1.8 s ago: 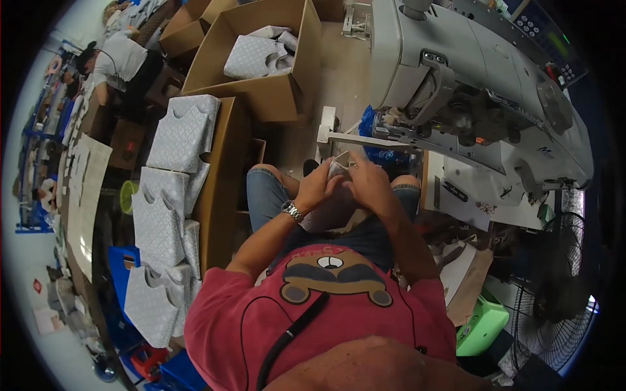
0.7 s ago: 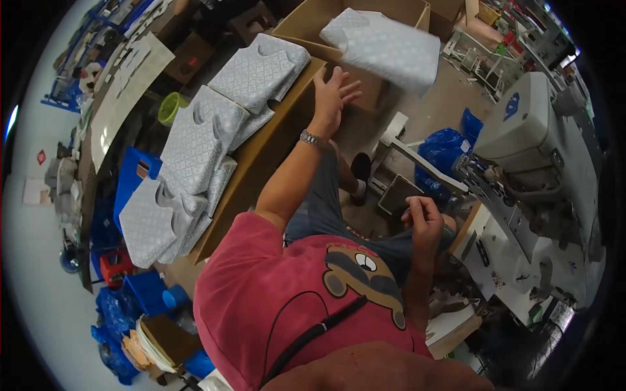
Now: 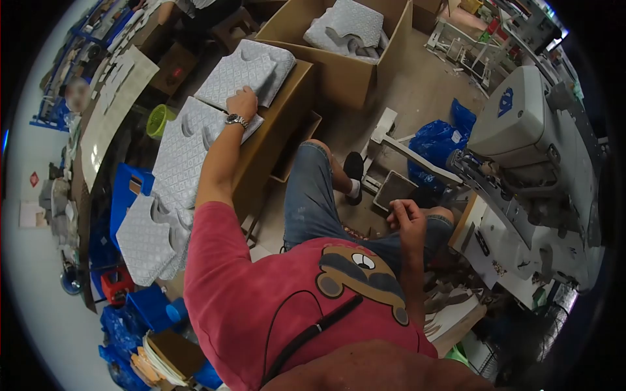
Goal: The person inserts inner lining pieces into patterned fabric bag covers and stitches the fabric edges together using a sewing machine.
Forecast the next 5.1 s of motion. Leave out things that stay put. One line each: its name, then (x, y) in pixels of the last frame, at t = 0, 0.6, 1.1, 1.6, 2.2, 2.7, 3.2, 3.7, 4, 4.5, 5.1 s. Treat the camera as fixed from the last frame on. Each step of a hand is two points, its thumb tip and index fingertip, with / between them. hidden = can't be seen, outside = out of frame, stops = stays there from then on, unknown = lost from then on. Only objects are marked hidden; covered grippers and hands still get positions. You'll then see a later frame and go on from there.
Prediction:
silver patterned bag cover: (236, 78) (357, 143) (375, 204) (372, 208) (384, 202) (382, 201) (380, 199) (352, 181) (347, 194) (353, 229) (364, 233)
tan lining with white trim: (454, 323) (454, 323) (454, 323) (454, 323) (464, 327) (453, 336) (468, 307) (409, 241) (437, 189) (413, 203) (368, 209)
left hand: (255, 96)/(244, 92) (303, 137)/(310, 134) (356, 200)/(379, 163) (368, 209)/(388, 182) (382, 195)/(380, 184) (378, 196)/(375, 185) (370, 194)/(364, 180) (352, 166)/(331, 159) (332, 188)/(312, 172) (307, 226)/(310, 224) (329, 220)/(333, 217)
right hand: (397, 202)/(391, 205) (405, 179)/(399, 172) (419, 194)/(409, 187) (413, 193)/(390, 187) (453, 321)/(465, 320) (450, 335)/(454, 333) (478, 338)/(494, 330) (420, 258)/(428, 233) (438, 222)/(447, 201) (428, 200)/(414, 169) (379, 217)/(369, 202)

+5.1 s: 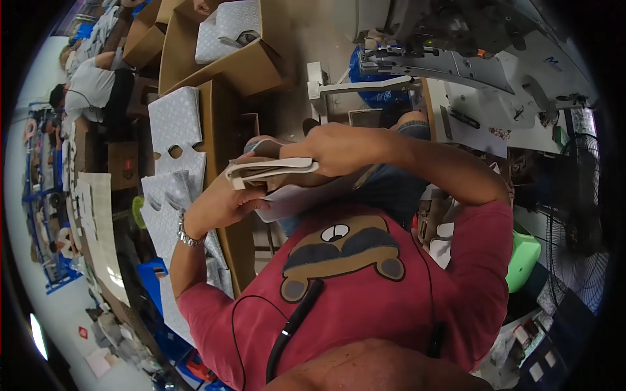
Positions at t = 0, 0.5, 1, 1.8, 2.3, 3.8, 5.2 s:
silver patterned bag cover: (308, 194) (307, 189) (287, 181) (293, 185) (303, 178) (312, 170) (316, 104)
tan lining with white trim: (284, 172) (295, 172) (277, 164) (311, 130) (305, 124) (329, 116) hidden
left hand: (266, 205)/(267, 200) (261, 197)/(265, 191) (265, 190)/(259, 166) (281, 181)/(284, 168) (294, 170)/(286, 154) (307, 145)/(304, 136) (310, 70)/(317, 61)
right hand: (308, 170)/(289, 164) (331, 172)/(323, 170) (294, 160)/(286, 152) (309, 180)/(306, 163) (320, 169)/(313, 150) (334, 155)/(328, 148) (359, 63)/(351, 67)

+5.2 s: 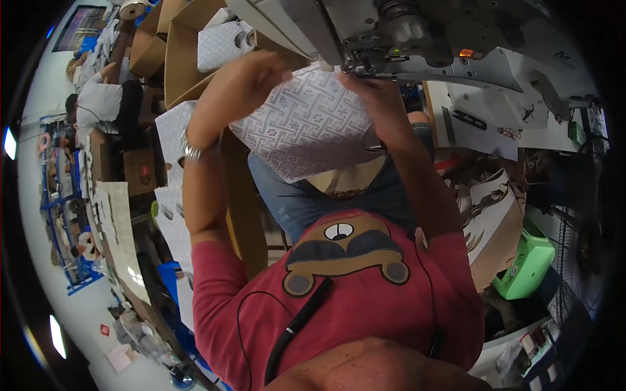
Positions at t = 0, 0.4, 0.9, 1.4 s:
left hand: (289, 93)/(297, 82) (276, 321)/(299, 314) (247, 337)/(269, 331) (250, 128)/(252, 108)
right hand: (345, 76)/(339, 79) (344, 79)/(341, 79) (344, 78)/(341, 80) (360, 95)/(356, 100)

